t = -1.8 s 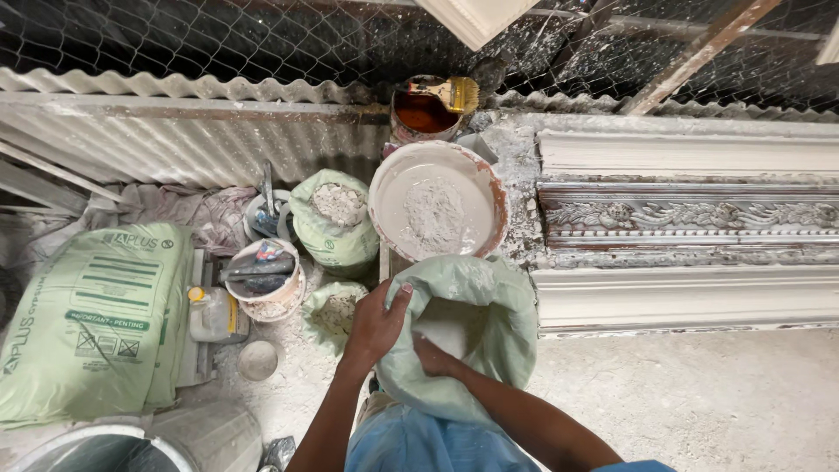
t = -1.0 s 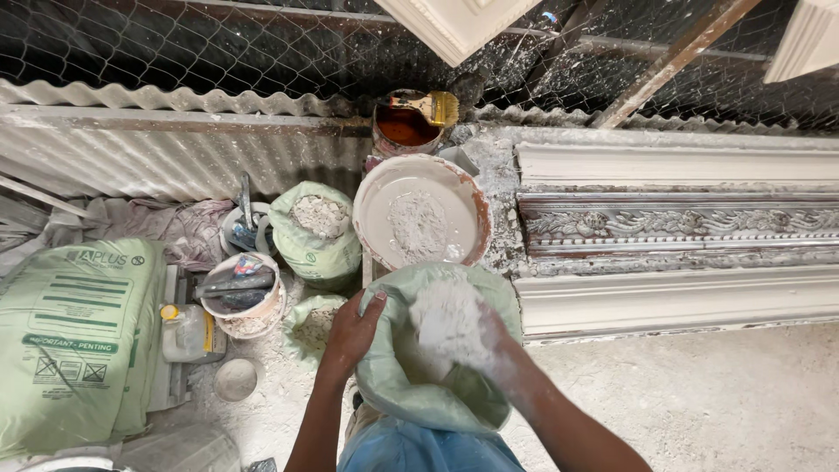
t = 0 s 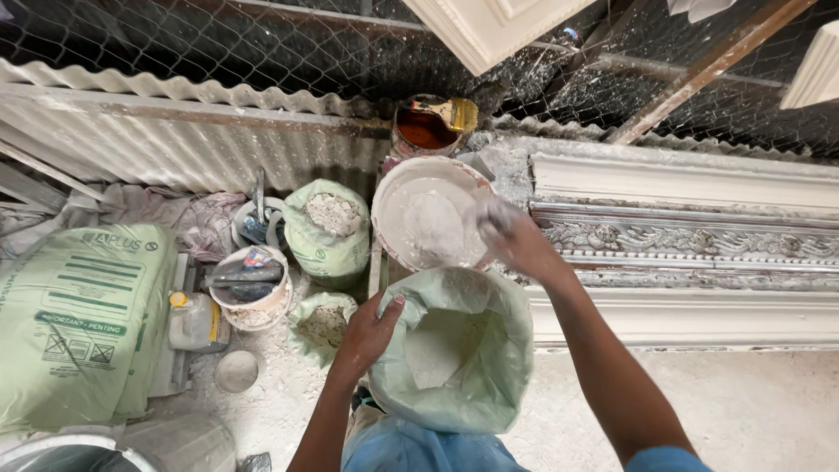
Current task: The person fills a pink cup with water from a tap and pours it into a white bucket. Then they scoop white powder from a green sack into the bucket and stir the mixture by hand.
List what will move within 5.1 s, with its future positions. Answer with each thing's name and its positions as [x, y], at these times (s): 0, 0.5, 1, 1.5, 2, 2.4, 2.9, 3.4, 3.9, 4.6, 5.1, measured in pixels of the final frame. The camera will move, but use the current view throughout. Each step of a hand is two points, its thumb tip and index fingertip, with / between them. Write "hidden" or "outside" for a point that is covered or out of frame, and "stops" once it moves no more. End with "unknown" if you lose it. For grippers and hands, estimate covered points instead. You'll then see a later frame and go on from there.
open green sack of white powder: [450, 349] [451, 354] [451, 354] [449, 351] [449, 351] [452, 349] [453, 350] [448, 350] [453, 359] [456, 390] outside
left hand: [401, 297]/[402, 296] [403, 298]/[398, 294] [406, 299]/[400, 298] [403, 298]/[386, 289] [402, 294]/[396, 290] [401, 298]/[388, 292] [401, 302]/[389, 293] [397, 324]/[391, 312] [382, 347]/[384, 322] [395, 460]/[393, 437] outside
right hand: [484, 230]/[472, 228] [410, 386]/[416, 371] [389, 356]/[383, 345] [432, 330]/[425, 333] [474, 215]/[452, 218] [456, 201]/[454, 202] [451, 225]/[449, 220] [522, 295]/[521, 276] [529, 340]/[542, 326] [546, 341]/[547, 314] [438, 417]/[425, 403]

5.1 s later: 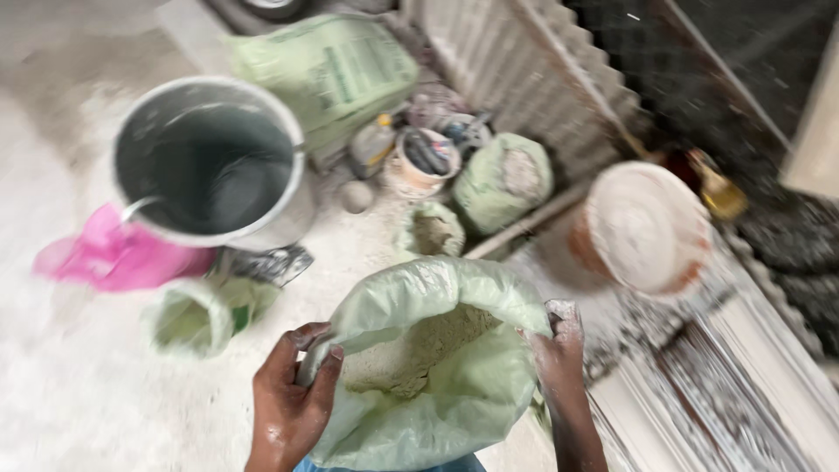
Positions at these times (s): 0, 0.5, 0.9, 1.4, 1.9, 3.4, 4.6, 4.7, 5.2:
open green sack of white powder: [426, 361] [345, 334] [315, 304] [306, 287] stops
white mixing bucket with orange stains: [642, 231] [642, 231] [642, 231] [642, 231] [642, 231] [618, 235] [608, 280] [608, 280] [615, 280]
left hand: [335, 353]/[326, 330] [238, 343]/[229, 331] [248, 289]/[241, 287] [253, 295]/[224, 282] [360, 299]/[347, 283] [593, 238]/[580, 243] [587, 315]/[568, 318] [590, 318]/[567, 318] [570, 243]/[551, 225]
right hand: [526, 331]/[528, 314] [384, 280]/[386, 265] [326, 259]/[329, 243] [333, 279]/[346, 273] [471, 302]/[458, 289] [684, 223]/[694, 225] [663, 243]/[654, 238] [661, 246]/[655, 239] [678, 282]/[676, 272]

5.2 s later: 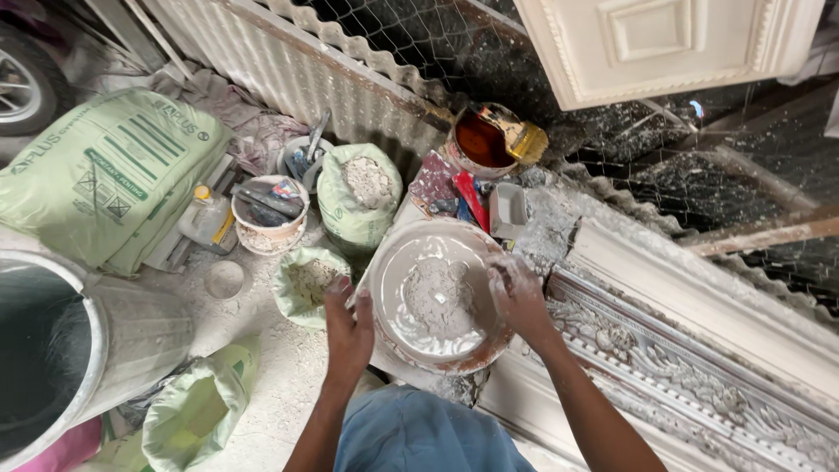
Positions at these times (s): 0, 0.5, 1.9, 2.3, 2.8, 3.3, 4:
left hand: [364, 293]/[345, 276] [396, 285]/[359, 265] stops
right hand: [492, 274]/[489, 261] [437, 316]/[433, 290] [487, 301]/[490, 284] [481, 308]/[479, 279] [441, 256]/[433, 246] [418, 257]/[418, 262] [430, 275]/[443, 283]

